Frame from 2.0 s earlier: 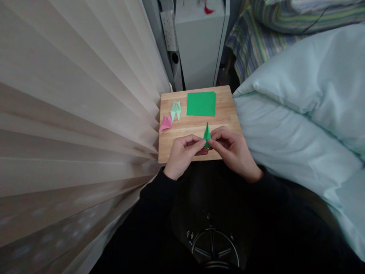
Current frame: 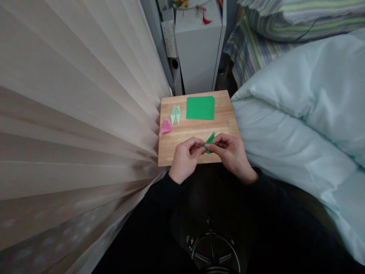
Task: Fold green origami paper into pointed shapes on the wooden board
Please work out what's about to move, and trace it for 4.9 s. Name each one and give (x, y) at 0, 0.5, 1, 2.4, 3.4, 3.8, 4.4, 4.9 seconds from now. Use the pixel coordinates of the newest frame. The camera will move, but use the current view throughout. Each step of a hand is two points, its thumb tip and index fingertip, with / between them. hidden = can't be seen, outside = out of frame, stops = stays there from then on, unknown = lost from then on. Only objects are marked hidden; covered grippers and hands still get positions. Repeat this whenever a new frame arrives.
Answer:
green origami crane: (209, 142) (204, 144) (204, 142) (204, 150) (202, 152) (203, 148) (202, 148) (204, 153)
left hand: (207, 148)/(206, 147) (203, 140)/(201, 139) (210, 147)/(206, 142) (208, 146)/(205, 149) (207, 150)/(201, 141) (207, 153)/(201, 141) (207, 148)/(199, 142) (209, 151)/(204, 153)
right hand: (204, 145)/(210, 146) (206, 147)/(203, 145) (207, 144)/(206, 143) (206, 145)/(203, 148) (202, 147)/(205, 155) (203, 145)/(206, 155) (204, 145)/(210, 139) (206, 150)/(211, 140)

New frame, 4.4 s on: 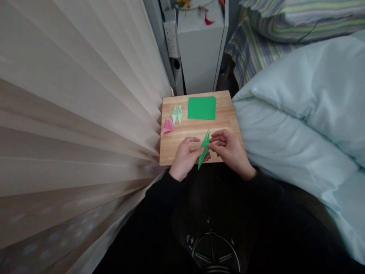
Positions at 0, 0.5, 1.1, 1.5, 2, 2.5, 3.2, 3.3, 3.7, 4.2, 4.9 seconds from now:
green origami crane: (204, 148) (206, 153) (206, 154) (207, 155) (208, 155) (208, 157) (206, 151) (206, 152) (209, 151) (211, 150) (213, 147)
left hand: (209, 147)/(201, 142) (211, 150)/(206, 152) (207, 149)/(204, 149) (206, 150)/(208, 151) (207, 152)/(209, 151) (210, 152)/(208, 151) (212, 147)/(207, 147) (211, 147)/(207, 148) (210, 150)/(209, 149) (214, 149)/(212, 147) (215, 154)/(212, 150)
right hand: (205, 145)/(211, 139) (208, 149)/(213, 140) (207, 150)/(212, 147) (210, 149)/(216, 145) (212, 148)/(215, 145) (212, 149)/(214, 150) (207, 144)/(212, 145) (207, 146)/(212, 145) (210, 142)/(216, 144) (212, 140)/(220, 138) (214, 135)/(222, 133)

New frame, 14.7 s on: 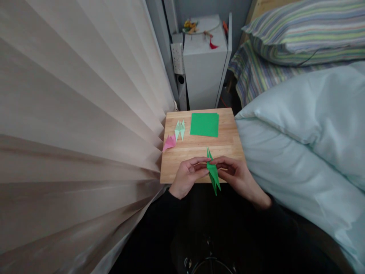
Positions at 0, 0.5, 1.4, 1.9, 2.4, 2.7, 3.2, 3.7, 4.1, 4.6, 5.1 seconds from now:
green origami crane: (213, 170) (211, 164) (209, 171) (210, 180) (208, 185) (207, 181) (205, 176) (207, 171) stops
left hand: (211, 172)/(211, 160) (215, 172)/(207, 153) (212, 166)/(212, 170) (213, 176)/(211, 177) (215, 180)/(213, 179) (215, 171)/(212, 174) (211, 166)/(208, 169) (210, 167)/(211, 166) (210, 169)/(213, 168) (215, 167)/(213, 169) (211, 168)/(210, 167)
right hand: (213, 169)/(211, 165) (211, 165)/(214, 159) (210, 168)/(213, 168) (211, 173)/(216, 171) (215, 177)/(217, 179) (215, 171)/(213, 174) (212, 171)/(204, 167) (210, 169)/(213, 172) (213, 167)/(215, 172) (210, 167)/(212, 166) (210, 166)/(213, 166)

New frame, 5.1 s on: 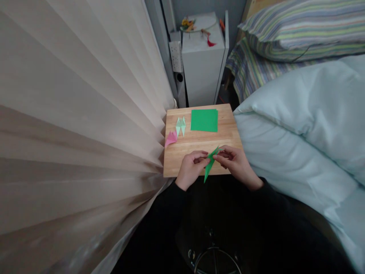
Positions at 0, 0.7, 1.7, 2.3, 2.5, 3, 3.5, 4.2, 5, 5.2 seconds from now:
green origami crane: (210, 161) (211, 147) (208, 148) (190, 133) (187, 130) (187, 128) (189, 128) (186, 125) (183, 126) (182, 125)
left hand: (212, 159)/(211, 159) (212, 153)/(208, 147) (207, 150)/(207, 146) (192, 158)/(191, 157) (193, 160)/(191, 159) (196, 161)/(192, 160) (201, 164)/(199, 162) (200, 163)/(197, 161) (195, 158)/(192, 158) (193, 156)/(191, 155)
right hand: (212, 157)/(214, 157) (210, 149)/(214, 152) (208, 148)/(208, 149) (191, 132)/(189, 132) (188, 129)/(187, 129) (196, 129)/(194, 126) (202, 131)/(201, 128) (193, 123)/(191, 123) (187, 126)/(184, 125) (191, 126)/(187, 121)

